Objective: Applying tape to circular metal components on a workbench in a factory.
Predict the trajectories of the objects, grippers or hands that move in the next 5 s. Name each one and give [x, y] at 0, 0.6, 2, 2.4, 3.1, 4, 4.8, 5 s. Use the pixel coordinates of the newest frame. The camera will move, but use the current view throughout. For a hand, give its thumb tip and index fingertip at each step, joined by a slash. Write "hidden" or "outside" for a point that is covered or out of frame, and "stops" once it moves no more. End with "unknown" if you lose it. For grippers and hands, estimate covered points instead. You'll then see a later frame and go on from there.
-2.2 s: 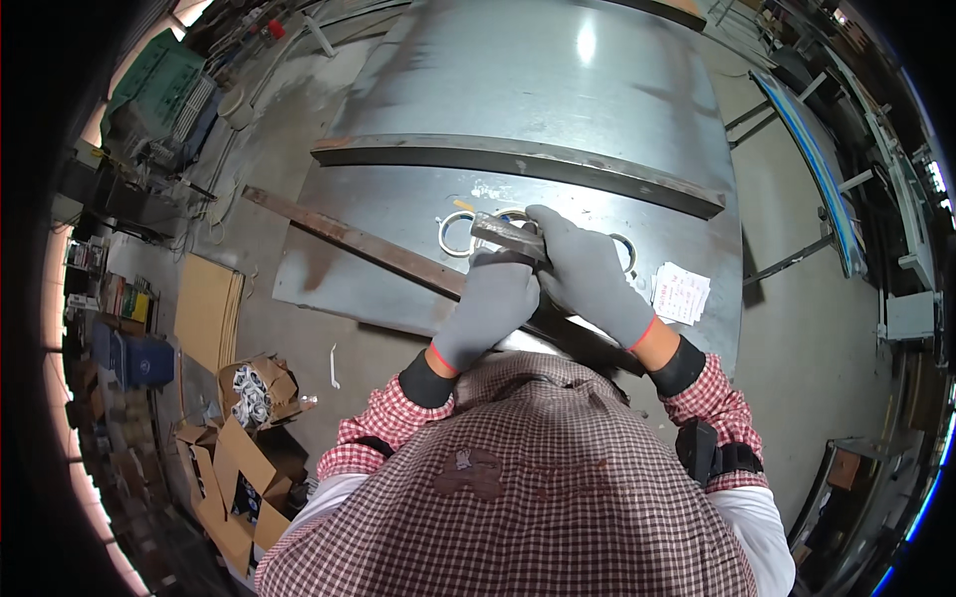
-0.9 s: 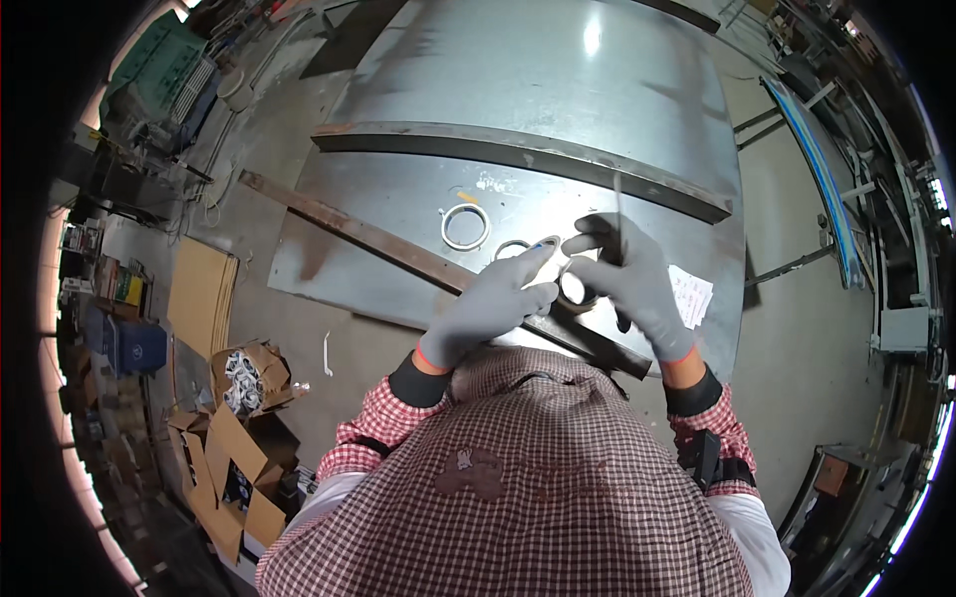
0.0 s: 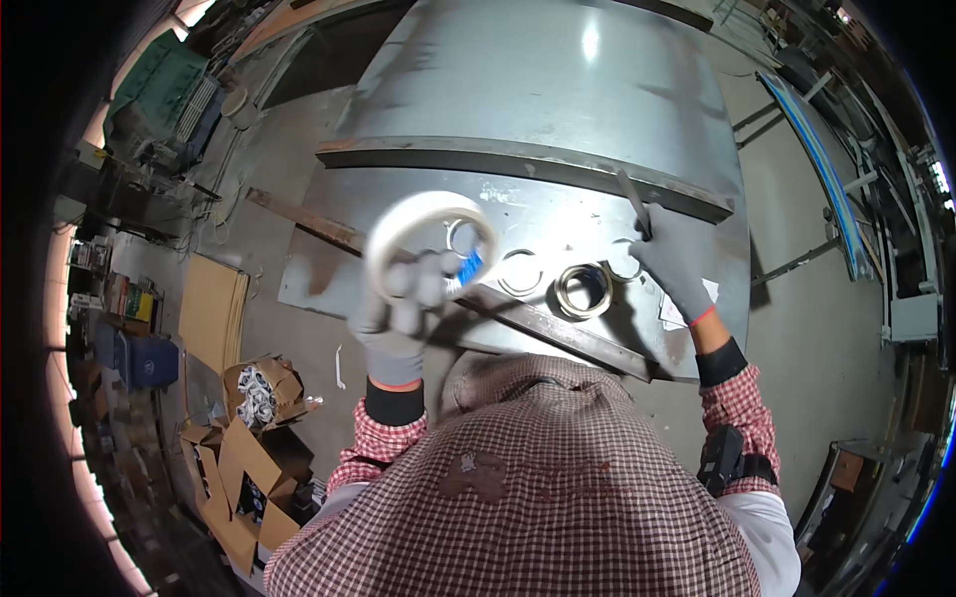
long flat knife with black handle: [638, 209] [641, 346] hidden [449, 249] hidden [644, 286] [631, 298] [625, 294]
narrow white tape roll: [430, 248] [306, 188] [605, 371] [470, 228] [469, 239] stops
narrow white tape roll: [583, 290] [583, 290] [583, 290] [582, 288] [580, 285] [590, 270] [583, 275] [580, 268]
strip of white tape: hidden [468, 301] [372, 344] [287, 325] [405, 288] [479, 311] [551, 286] [544, 286]
left hand: [393, 290]/[412, 252] [301, 207]/[311, 182] [272, 333]/[279, 323] [287, 337]/[287, 315] [336, 262]/[343, 243] [467, 250]/[492, 270] [583, 293]/[599, 281] [577, 290]/[594, 282]
right hand: [639, 241]/[647, 229] [641, 365]/[636, 364] [630, 373]/[620, 369] [465, 254]/[449, 216] [552, 324]/[556, 315] [610, 292]/[606, 283] [592, 308]/[583, 293] [580, 309]/[575, 299]

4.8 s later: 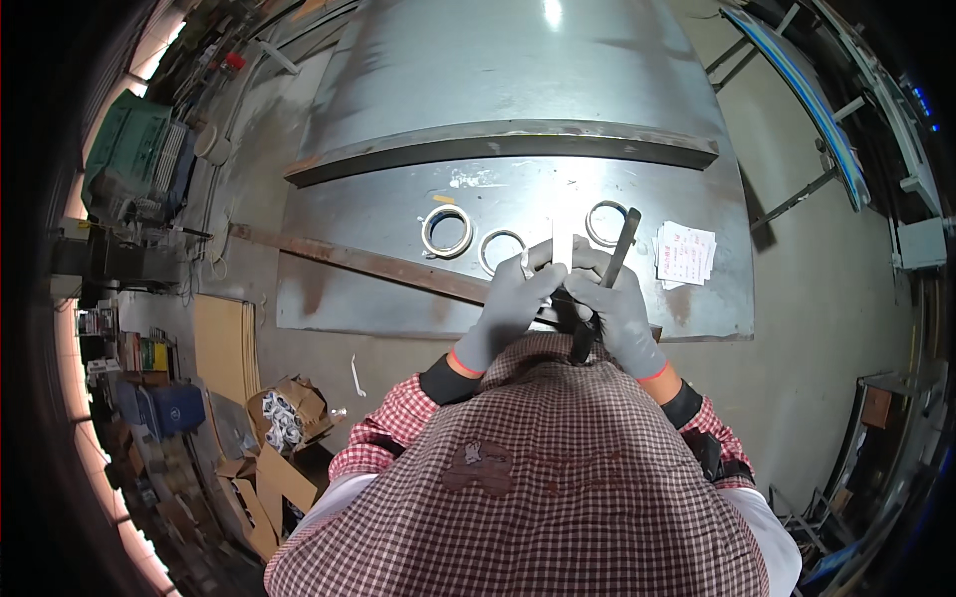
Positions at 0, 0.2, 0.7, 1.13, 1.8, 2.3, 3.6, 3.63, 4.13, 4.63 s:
long flat knife with black handle: [614, 266] [608, 262] [584, 251] [559, 261] [548, 258] [595, 224] [580, 231] [586, 230] [619, 242] [581, 267]
narrow white tape roll: [562, 248] [556, 241] [514, 228] [510, 229] [504, 227] [505, 255] [499, 276] [489, 271] [439, 224] [459, 241]
strip of white tape: [526, 266] [518, 268] hidden hidden hidden hidden hidden hidden [470, 319] [457, 299]
left hand: [561, 268]/[578, 252] [553, 266]/[572, 254] [535, 245]/[546, 222] [528, 267]/[536, 227] [526, 248]/[526, 220] [503, 246]/[529, 237] [469, 241]/[478, 247] [458, 240]/[466, 245] [461, 235]/[459, 218] [437, 218]/[453, 216]
right hand: [573, 282]/[562, 267] [561, 286]/[555, 275] [575, 273]/[569, 238] [582, 279]/[572, 254] [574, 276]/[575, 266] [550, 244]/[557, 209] [562, 238]/[541, 226] [565, 237]/[547, 227] [592, 260]/[588, 250] [579, 287]/[583, 277]

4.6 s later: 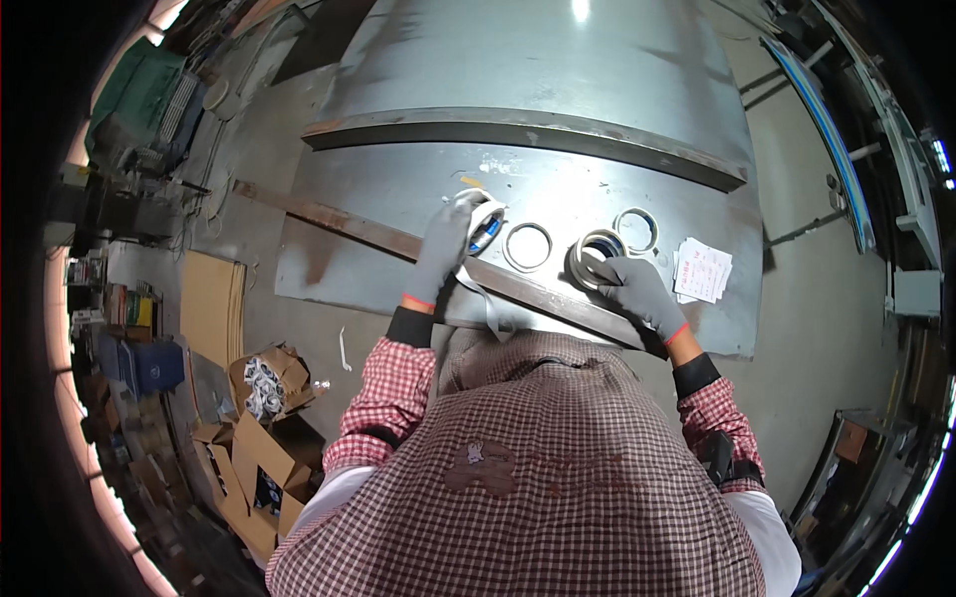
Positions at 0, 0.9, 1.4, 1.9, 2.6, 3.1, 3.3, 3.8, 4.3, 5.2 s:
long flat knife with black handle: [603, 270] [502, 192] [551, 238] [594, 281] [579, 286] [565, 274] [565, 276] [578, 248] [549, 248] [649, 238]
narrow white tape roll: [600, 255] [600, 255] [600, 255] [601, 258] [549, 241] [524, 232] [523, 239] [538, 260] [514, 246] [501, 254]
strip of white tape: [475, 287] [419, 316] [398, 292] [244, 298] [398, 286] [542, 280] [535, 281] [534, 280] [550, 281] [496, 274]
left hand: [465, 201]/[480, 201] [334, 298]/[353, 287] [336, 277]/[367, 246] [277, 274]/[288, 260] [554, 277]/[563, 257] [544, 283]/[546, 252] [545, 276]/[542, 260] [540, 279]/[540, 256] [535, 290]/[524, 289] [512, 269]/[527, 261]
right hand: [600, 289]/[604, 280] [493, 205]/[498, 185] [413, 315]/[413, 289] [603, 290]/[602, 274] [566, 296]/[560, 269] [589, 295]/[587, 276] [588, 296]/[589, 281] [589, 268]/[590, 264] [553, 269]/[554, 213] [622, 225]/[615, 214]

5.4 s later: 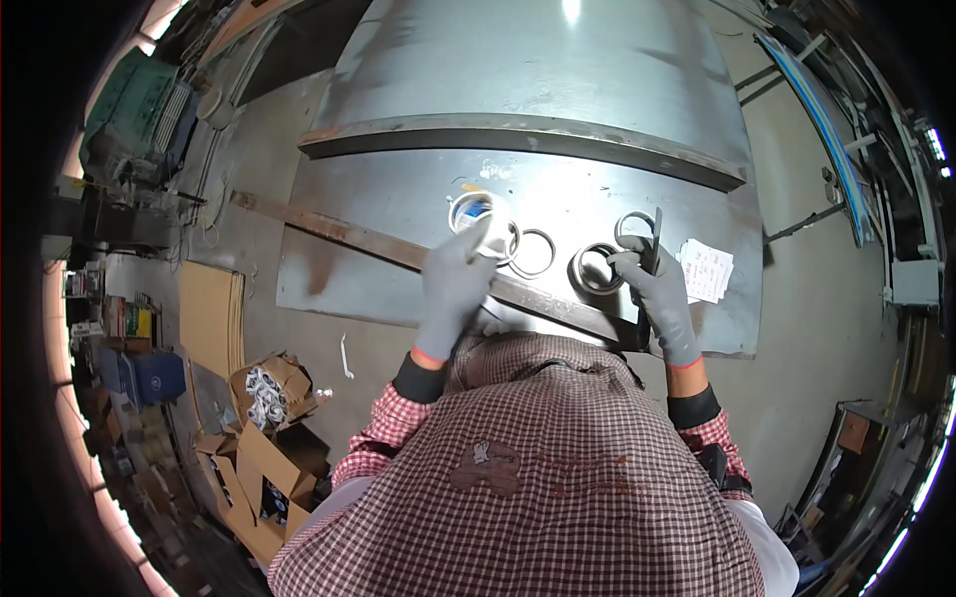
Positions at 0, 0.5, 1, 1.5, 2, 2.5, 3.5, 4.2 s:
long flat knife with black handle: [653, 257] [644, 267] [645, 268] [598, 244] [640, 255] [506, 230] [615, 264] [639, 289]
narrow white tape roll: [479, 224] [479, 224] [464, 205] [466, 207] [464, 213] [459, 206] stops
narrow white tape roll: [496, 239] [496, 239] [476, 217] [474, 212] [465, 210] [459, 201] [452, 207] [453, 207]
narrow white tape roll: [480, 224] [490, 227] [466, 207] [467, 203] [455, 198] stops
strip of white tape: [481, 279] [444, 272] [423, 247] [420, 240] hidden hidden hidden [561, 313]
left hand: [503, 241]/[495, 223] [511, 252]/[502, 246] [486, 226]/[475, 221] [500, 240]/[477, 225] [472, 224]/[458, 208] [467, 239]/[461, 218] [445, 209]/[430, 204] [570, 306]/[574, 281]
right hand: [621, 262]/[622, 247] [628, 281]/[634, 249] [628, 276]/[633, 258] [585, 260]/[582, 253] [627, 264]/[625, 257] [483, 226]/[493, 224] [613, 283]/[614, 270] [634, 256]/[614, 254]

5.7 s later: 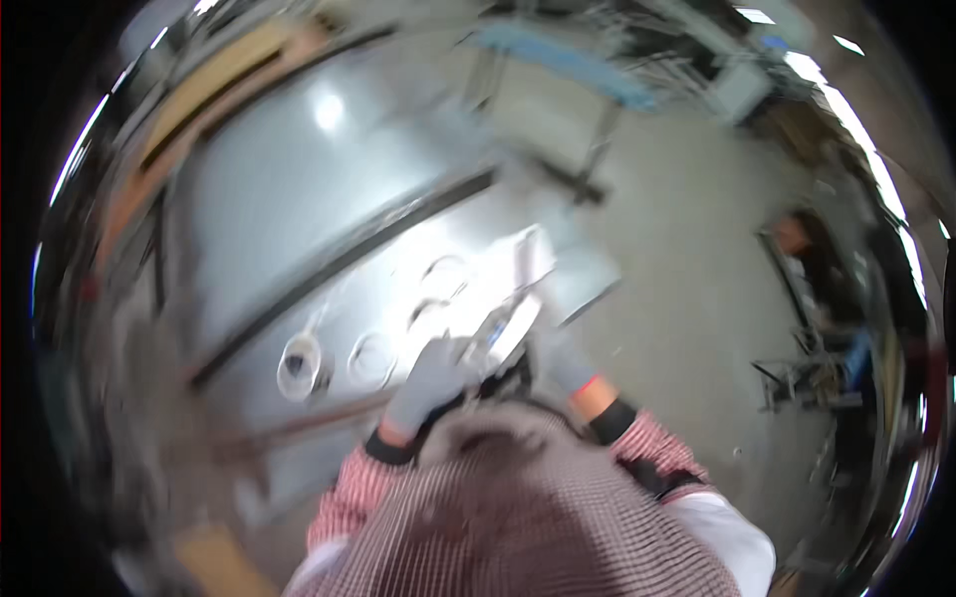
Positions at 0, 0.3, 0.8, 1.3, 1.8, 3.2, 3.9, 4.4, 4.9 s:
long flat knife with black handle: hidden [575, 316] [675, 400] [655, 392] [642, 396] [656, 354] [539, 320] [534, 323] [581, 320]
narrow white tape roll: [509, 328] [586, 370] [644, 341] [666, 354] [645, 366] [592, 375] [469, 394] [475, 417] [446, 432]
strip of white tape: hidden hidden hidden hidden [622, 383] hidden [499, 386] [504, 383] [514, 390]
left hand: [499, 349]/[505, 336] [572, 399]/[568, 387] [624, 371]/[632, 356] [659, 397]/[656, 373] [637, 397]/[637, 382] [598, 407]/[598, 387] [473, 406]/[478, 389] [467, 432]/[477, 425] [418, 451]/[433, 447]
right hand: [513, 323]/[494, 322] [546, 360]/[538, 344] [655, 401]/[653, 379] [668, 415]/[668, 397] [656, 423]/[657, 410] [624, 376]/[618, 345] [517, 332]/[498, 318] [516, 372]/[492, 347] [565, 342]/[545, 321]

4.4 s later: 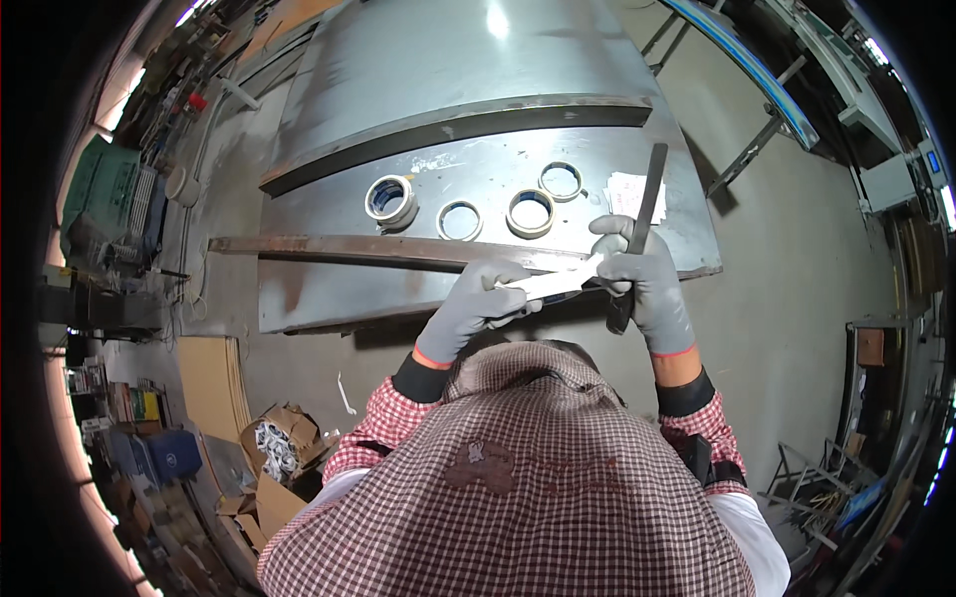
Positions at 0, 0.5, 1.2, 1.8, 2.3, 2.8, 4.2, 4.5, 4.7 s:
long flat knife with black handle: [641, 231] [686, 254] [597, 265] [581, 247] [528, 197] [668, 303] [753, 427] [757, 429] [774, 424]
narrow white tape roll: [541, 288] [505, 288] [434, 274] [385, 195] [384, 193] [384, 193] [384, 193] hidden hidden
wide white tape roll: [529, 212] [529, 212] [529, 212] [529, 212] [533, 204] [627, 273] [696, 445] [696, 442] [715, 444]
strip of white tape: [586, 272] [591, 282] [460, 293] [343, 241] [389, 316] [556, 351] [785, 357] [762, 377] [746, 362]
left hand: [525, 295]/[537, 301] [467, 292]/[483, 297] [425, 271]/[435, 271] [391, 196]/[385, 183] [350, 275]/[394, 276] [629, 264]/[642, 273] [800, 337]/[792, 361] [784, 348]/[784, 351] [732, 340]/[732, 328]
right hand: [602, 267]/[590, 234] [661, 266]/[652, 236] [576, 286]/[557, 269] [557, 252]/[557, 242] [542, 220]/[545, 207] [625, 314]/[628, 298] [726, 420]/[729, 409] [715, 420]/[717, 409] [736, 421]/[735, 408]

